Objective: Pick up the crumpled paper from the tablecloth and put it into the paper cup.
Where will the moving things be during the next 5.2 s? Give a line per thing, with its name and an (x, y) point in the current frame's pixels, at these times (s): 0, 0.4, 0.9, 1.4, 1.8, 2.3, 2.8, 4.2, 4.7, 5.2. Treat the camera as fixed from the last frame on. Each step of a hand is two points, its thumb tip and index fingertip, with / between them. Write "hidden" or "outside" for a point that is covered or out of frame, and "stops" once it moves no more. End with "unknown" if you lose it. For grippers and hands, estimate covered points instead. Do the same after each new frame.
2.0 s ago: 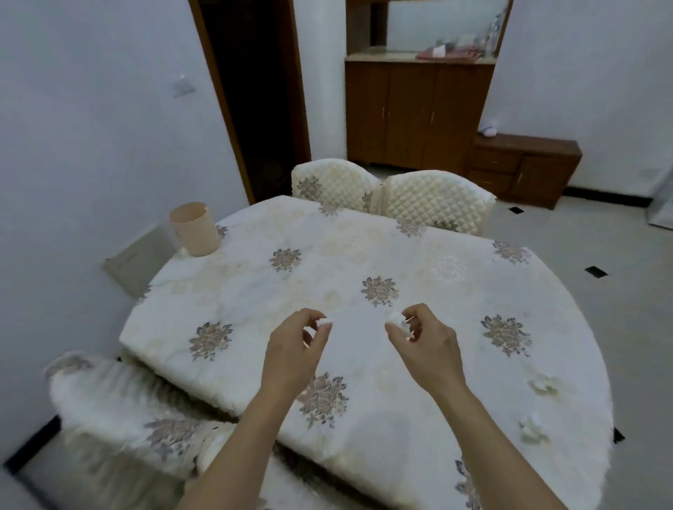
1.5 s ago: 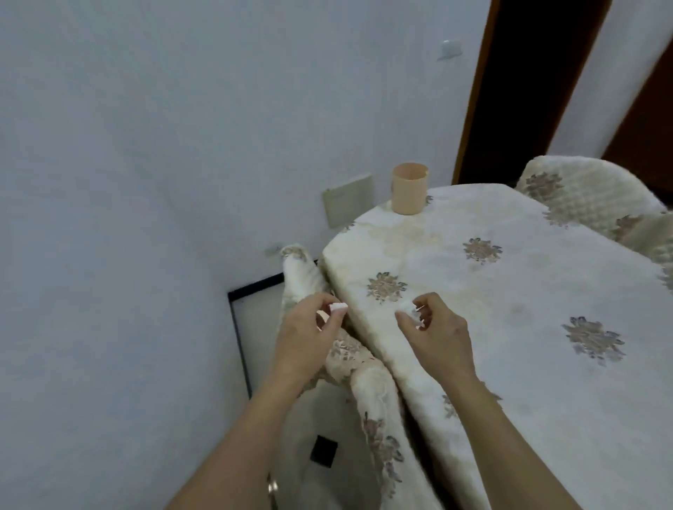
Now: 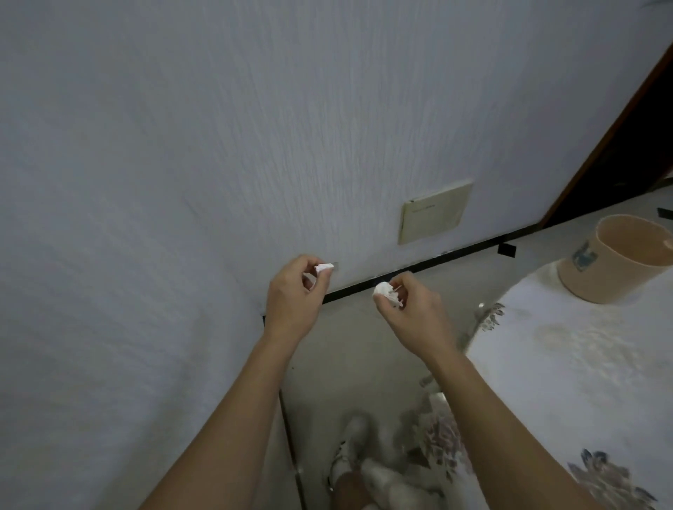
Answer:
crumpled white paper: (322, 269) (329, 203) (400, 159) (469, 117) (536, 116) (663, 156) outside hidden hidden hidden
crumpled white paper: (387, 292) (375, 220) (445, 187) (500, 144) (561, 147) (670, 200) outside hidden hidden hidden
left hand: (328, 268)/(324, 273) (334, 203)/(333, 206) (405, 160)/(404, 162) (473, 118)/(472, 119) (539, 117)/(538, 119) (663, 158)/(660, 159) outside outside outside outside
right hand: (376, 293)/(388, 294) (368, 218)/(378, 222) (439, 184)/(445, 191) (496, 140)/(503, 147) (556, 142)/(566, 150) (665, 195)/(671, 204) outside outside outside outside

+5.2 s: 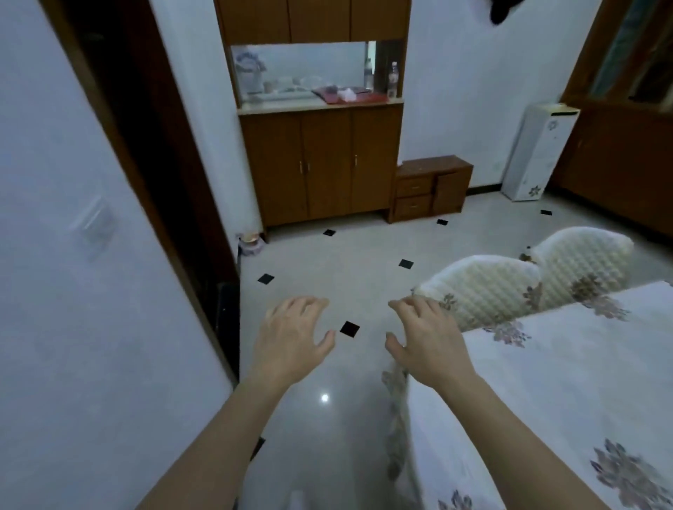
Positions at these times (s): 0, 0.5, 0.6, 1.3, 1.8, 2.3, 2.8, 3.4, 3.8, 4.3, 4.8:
left hand: (331, 331)/(323, 306) (310, 254)/(309, 241) (313, 245)/(312, 232) (358, 197)/(358, 188) (404, 180)/(405, 174) (450, 168)/(452, 166) (495, 162)/(500, 159) (585, 161)/(591, 159) (633, 166)/(640, 166) outside outside
right hand: (391, 338)/(395, 310) (354, 262)/(360, 246) (352, 254)/(359, 239) (381, 213)/(388, 204) (428, 195)/(435, 189) (469, 184)/(478, 181) (508, 175)/(519, 173) (596, 179)/(609, 178) (643, 185)/(657, 188) outside outside

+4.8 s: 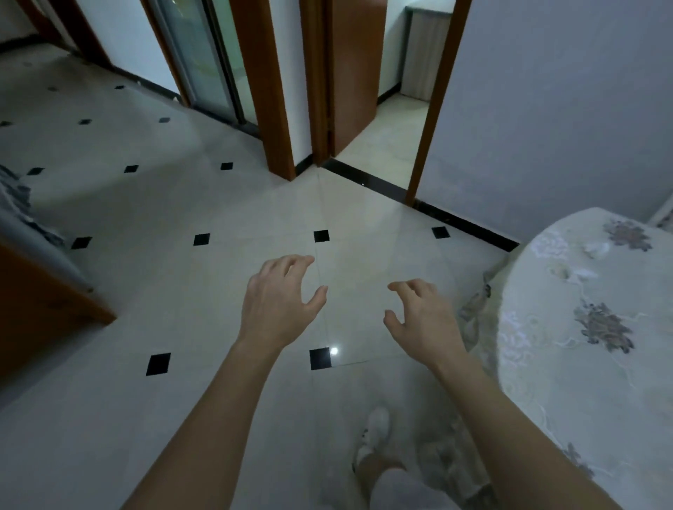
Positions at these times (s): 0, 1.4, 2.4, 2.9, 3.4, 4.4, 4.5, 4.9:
crumpled white paper: (597, 249) (597, 249) (597, 249) (597, 249) (601, 253) outside outside outside
crumpled white paper: (576, 273) (576, 273) (576, 273) (576, 273) (585, 283) outside outside outside
left hand: (320, 288)/(307, 264) (536, 129)/(536, 124) (640, 208)/(650, 215) (597, 236)/(621, 241) (590, 248)/(612, 253) outside outside outside
right hand: (390, 314)/(395, 293) (551, 169)/(562, 168) (607, 265)/(630, 277) (579, 256)/(611, 274) (566, 274)/(577, 284) outside outside outside

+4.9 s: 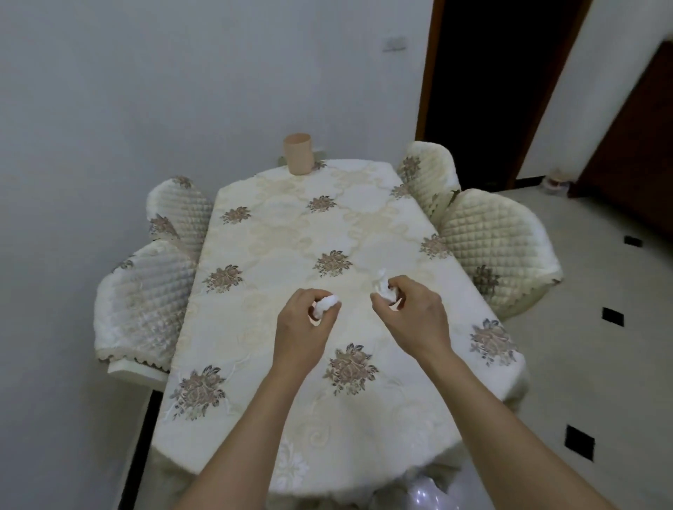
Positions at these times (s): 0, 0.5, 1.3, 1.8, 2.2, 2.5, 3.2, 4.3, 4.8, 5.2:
crumpled white paper: (325, 305) (418, 335) (626, 373) outside outside outside (611, 151) (494, 116) (442, 107) (406, 102)
crumpled white paper: (386, 289) (514, 366) outside outside outside outside (660, 155) (513, 111) (456, 102) (418, 96)
left hand: (335, 306)/(334, 304) (428, 344)/(426, 342) (643, 384)/(637, 384) outside outside outside (619, 149)/(620, 150) (499, 112)/(500, 112) (446, 103)/(447, 102) (410, 98)/(410, 99)
right hand: (376, 297)/(388, 300) (501, 375)/(518, 393) outside outside outside outside (660, 152)/(670, 162) (514, 111)/(518, 113) (458, 100)/(463, 105) (420, 95)/(425, 96)

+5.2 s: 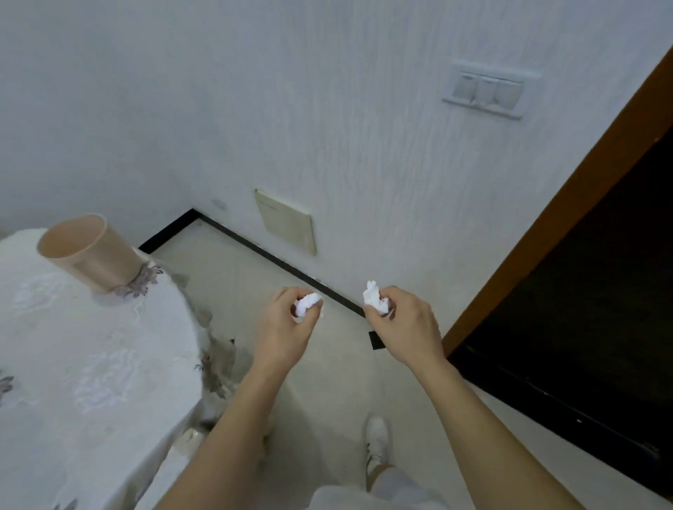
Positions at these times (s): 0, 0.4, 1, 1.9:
crumpled white paper: (307, 304) (290, 220) (170, 206) (25, 219)
crumpled white paper: (375, 299) (342, 210) (221, 191) (74, 186)
left hand: (317, 304)/(316, 307) (298, 220)/(297, 220) (179, 205)/(175, 203) (34, 216)/(27, 217)
right hand: (371, 305)/(388, 318) (339, 214)/(354, 223) (219, 195)/(240, 199) (73, 189)/(86, 189)

